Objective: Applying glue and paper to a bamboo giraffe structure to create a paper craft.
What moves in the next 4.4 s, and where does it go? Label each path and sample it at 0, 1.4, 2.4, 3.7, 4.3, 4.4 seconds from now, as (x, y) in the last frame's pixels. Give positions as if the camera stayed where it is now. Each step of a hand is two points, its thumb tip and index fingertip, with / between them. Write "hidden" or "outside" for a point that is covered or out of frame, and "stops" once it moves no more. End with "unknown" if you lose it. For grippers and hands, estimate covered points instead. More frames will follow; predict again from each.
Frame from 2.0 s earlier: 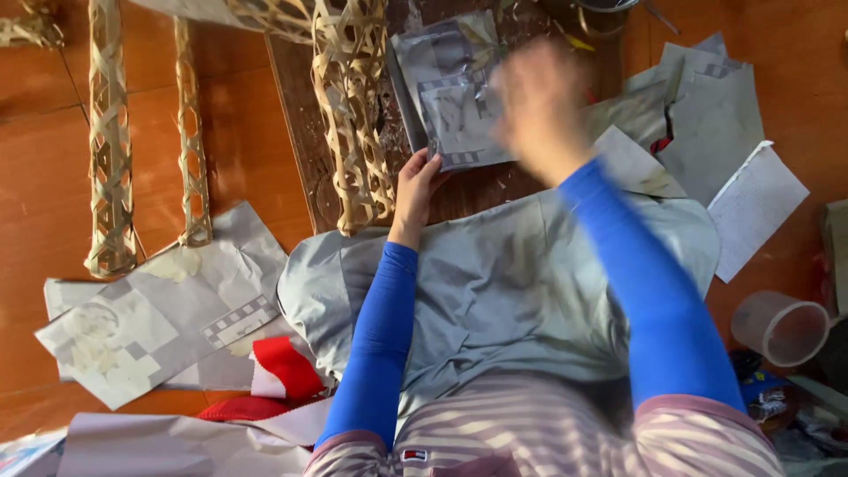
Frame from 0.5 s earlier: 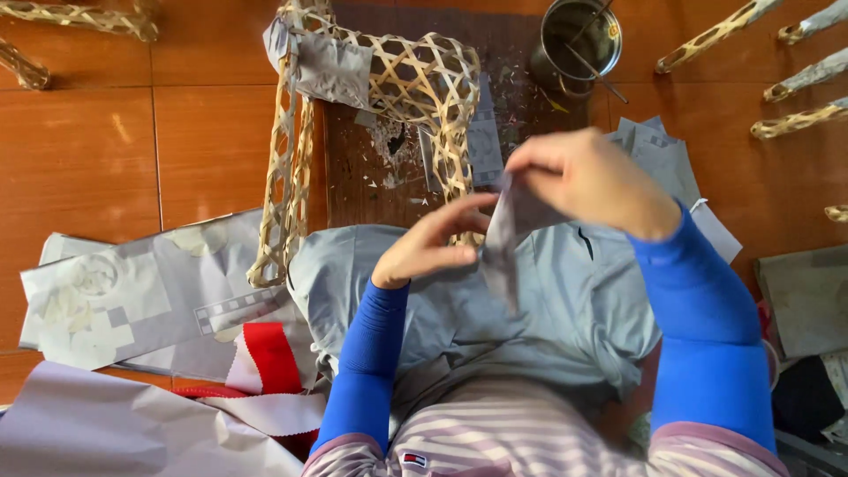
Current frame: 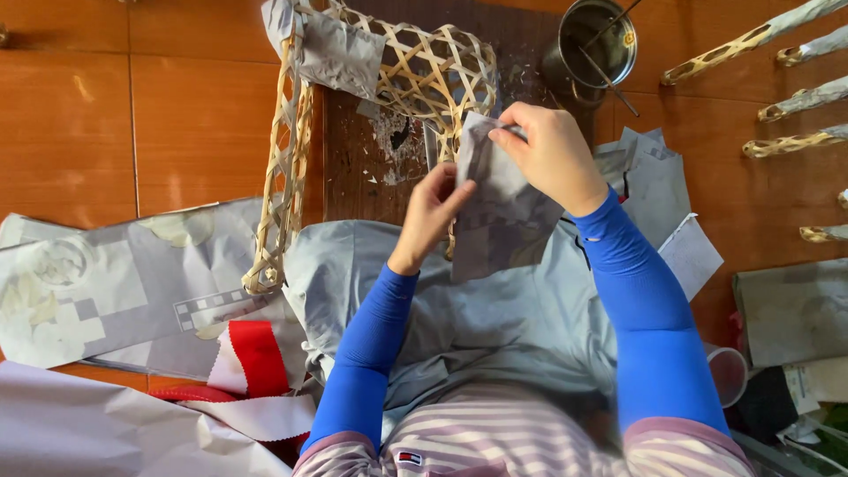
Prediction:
grey patterned paper sheet: (501, 199) (455, 146) (460, 154) (499, 145) (494, 113) (496, 110)
left hand: (473, 193)/(469, 176) (412, 134)/(412, 128) (427, 143)/(414, 122) (469, 146)/(454, 123) (411, 139)/(445, 148) (409, 137)/(451, 136)
right hand: (494, 133)/(505, 126) (474, 57)/(487, 59) (447, 118)/(511, 85) (483, 162)/(481, 163) (461, 127)/(453, 133) (463, 127)/(452, 126)

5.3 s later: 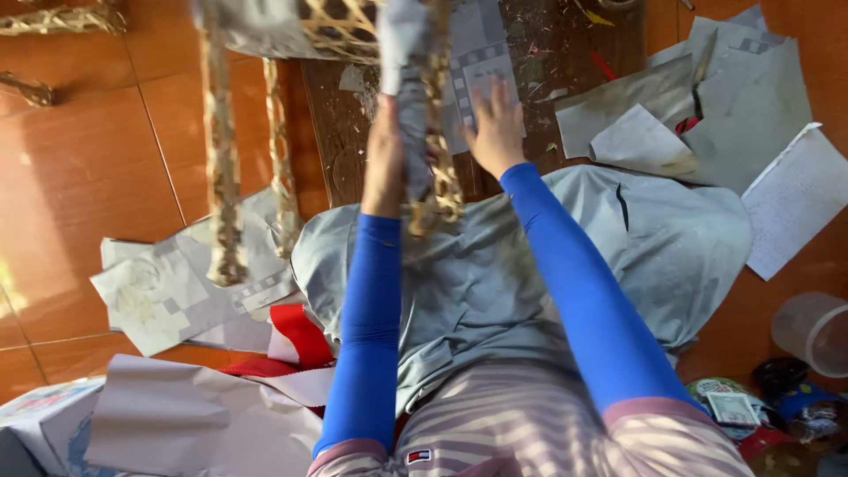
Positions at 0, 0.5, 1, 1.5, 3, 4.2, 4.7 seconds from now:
woven bamboo giraffe frame: (325, 27) (288, 19) (254, 47) stops
grey patterned paper sheet: (408, 86) (368, 85) (348, 113) stops
grey paper sheet with checkered print: (480, 73) (472, 78) (466, 87) (449, 106) (482, 105) (480, 116) (481, 119)
long thin glue brush: outside outside outside outside outside (449, 157) (544, 196)
left hand: (380, 97)/(417, 101) (355, 160)/(385, 154) (452, 174)/(449, 159) (431, 164)/(434, 153) (437, 162)/(438, 154) (441, 166)/(451, 162) (447, 169)/(453, 160)
right hand: (460, 124)/(477, 83) (464, 134)/(464, 110) (503, 122)/(529, 103) (482, 110)/(486, 98) (636, 3)/outside (484, 207)/(470, 182) (568, 244)/(560, 221)

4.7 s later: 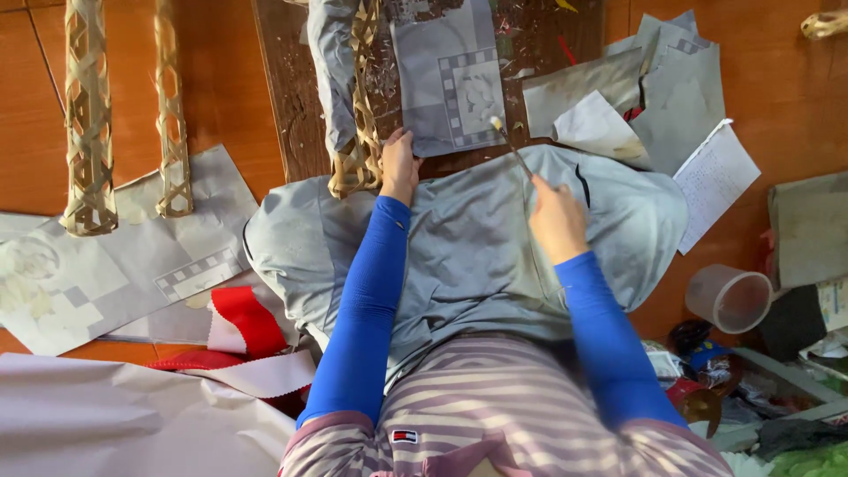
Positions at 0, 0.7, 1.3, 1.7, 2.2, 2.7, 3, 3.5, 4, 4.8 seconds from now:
woven bamboo giraffe frame: (225, 20) (225, 20) (225, 20) (225, 20) (225, 20) (213, 1) outside (234, 25) (202, 5) (202, 5)
grey patterned paper sheet: (333, 66) (333, 66) (333, 66) (333, 66) (333, 66) (312, 73) outside outside outside outside
grey paper sheet with checkered print: (448, 80) (449, 75) (453, 67) (455, 68) (452, 55) (493, 78) (495, 163) (486, 293) (338, 120) (332, 96)
long thin glue brush: (517, 156) (505, 79) (455, 79) (510, 35) outside stops
left hand: (410, 131)/(415, 122) (410, 131)/(415, 123) (410, 129)/(417, 121) (420, 123)/(430, 121) (425, 154)/(432, 163) (97, 239)/(93, 226) (142, 81)/(162, 65) (465, 202)/(471, 187) (264, 93)/(262, 87) (272, 77)/(237, 44)
right hand: (537, 203)/(530, 182) (525, 121)/(523, 121) (449, 111)/(452, 101) outside (473, 96)/(472, 89) (539, 125)/(553, 139) (538, 186)/(555, 192) (473, 234)/(460, 222) (244, 60)/(195, 22) (271, 68)/(225, 44)

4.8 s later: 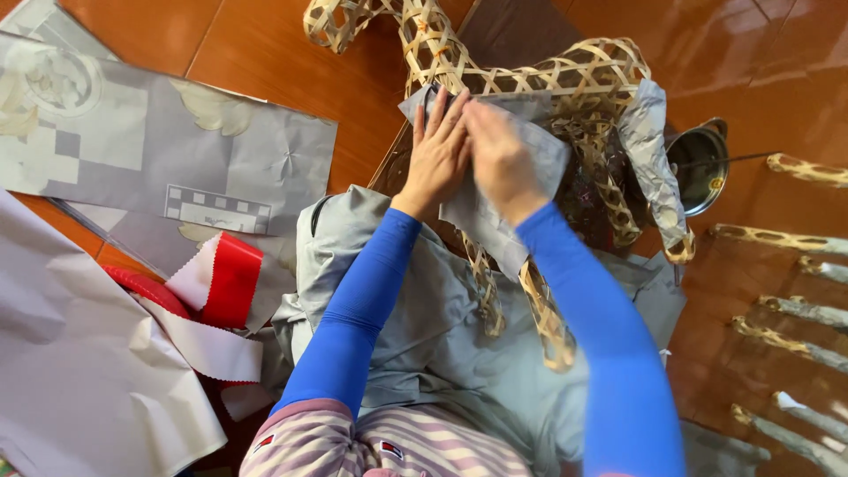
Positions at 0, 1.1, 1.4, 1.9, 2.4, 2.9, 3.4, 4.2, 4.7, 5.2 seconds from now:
woven bamboo giraffe frame: (537, 95) (561, 101) (586, 107) (592, 101) (585, 107) (557, 114) (552, 115) (590, 24) outside outside
grey patterned paper sheet: (652, 156) (652, 156) (652, 156) (652, 156) (652, 156) (652, 156) (652, 156) (472, 91) (373, 54) (346, 24)
grey paper sheet with checkered print: (504, 186) (476, 160) (489, 193) (489, 192) (494, 170) (479, 158) (479, 176) (637, 149) (524, 131) (521, 131)
left hand: (470, 138)/(471, 102) (499, 152)/(468, 104) (504, 147)/(480, 97) (506, 148)/(483, 98) (495, 195)/(500, 188) (470, 193)/(470, 180) (464, 138)/(488, 155) (552, 225)/(555, 158) (486, 123)/(510, 142) (480, 399)/(466, 401)
right hand: (474, 132)/(474, 99) (487, 210)/(510, 157) (537, 257)/(529, 247) (538, 190)/(499, 172) (521, 190)/(493, 177) (497, 206)/(504, 177) (523, 243)/(501, 245) (626, 277)/(620, 231) (586, 278)/(586, 276) (600, 319)/(603, 329)

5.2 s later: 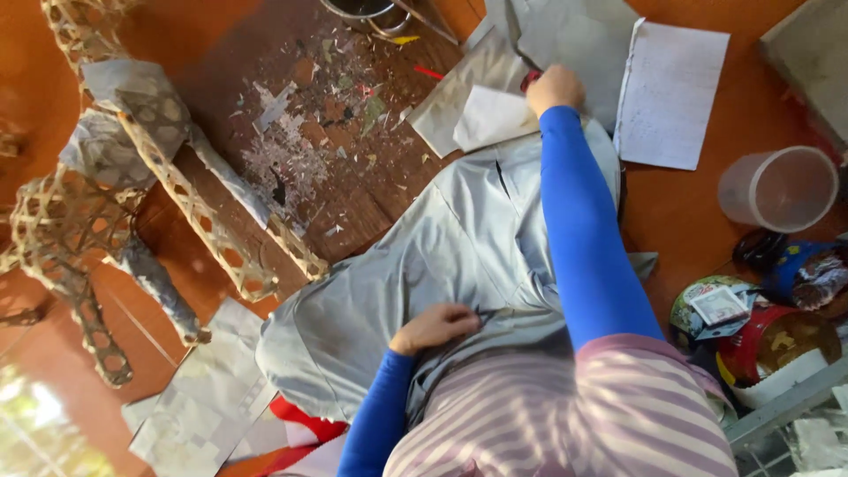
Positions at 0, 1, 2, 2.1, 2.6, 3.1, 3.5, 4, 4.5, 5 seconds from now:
long thin glue brush: (427, 23) (427, 23) outside outside (396, 105) (389, 138) (306, 155) (395, 214) (316, 157) (420, 154)
plain stained grey paper sheet: hidden (374, 211) (324, 155) (323, 152) (324, 161) (321, 161) (333, 153) stops
folded grey paper sheets: hidden (382, 207) (338, 142) stops
left hand: (472, 317)/(477, 322) (340, 243)/(325, 210) (338, 211)/(321, 205) (338, 211)/(324, 207) (339, 211)/(327, 210) (337, 212)/(323, 211) (342, 206)/(342, 204) stops
right hand: (536, 76)/(556, 72) (404, 171)/(408, 172) outside (388, 17)/(387, 0) (391, 108)/(377, 97) (419, 179)/(392, 157) (343, 182)/(312, 172) (423, 243)/(401, 232) (338, 178)/(324, 168) (429, 182)/(414, 172)

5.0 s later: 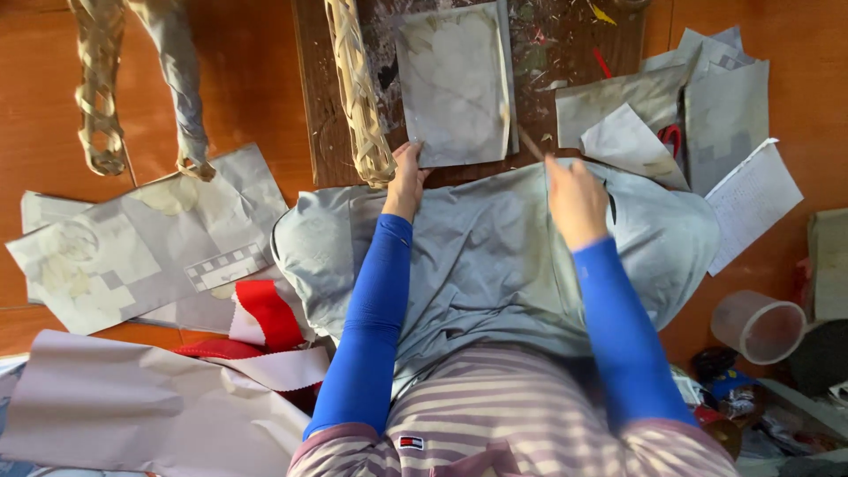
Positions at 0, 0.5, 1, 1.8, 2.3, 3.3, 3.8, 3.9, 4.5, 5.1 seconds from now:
woven bamboo giraffe frame: (139, 13) (139, 13) (139, 13) outside outside outside outside outside outside outside
grey patterned paper sheet: (182, 80) (182, 80) (182, 80) (232, 139) (267, 149) (250, 113) stops
long thin glue brush: (526, 139) (477, 79) outside outside stops
plain stained grey paper sheet: (452, 86) (446, 87) (454, 81) (615, 237) (468, 144) (388, 16) (384, 35) (383, 34) (404, 67) (416, 32)
left hand: (418, 142)/(421, 137) (416, 143)/(422, 137) (430, 138)/(438, 132) (401, 62)/(410, 57) (381, 103)/(415, 82) (323, 8)/(342, 26) (335, 35)/(349, 47) (337, 32)/(340, 37) outside outside
right hand: (554, 175)/(546, 156) (505, 118)/(497, 109) (639, 10)/outside (576, 267)/(543, 262) (434, 20)/(440, 24) outside outside outside outside (471, 58)/(396, 76)

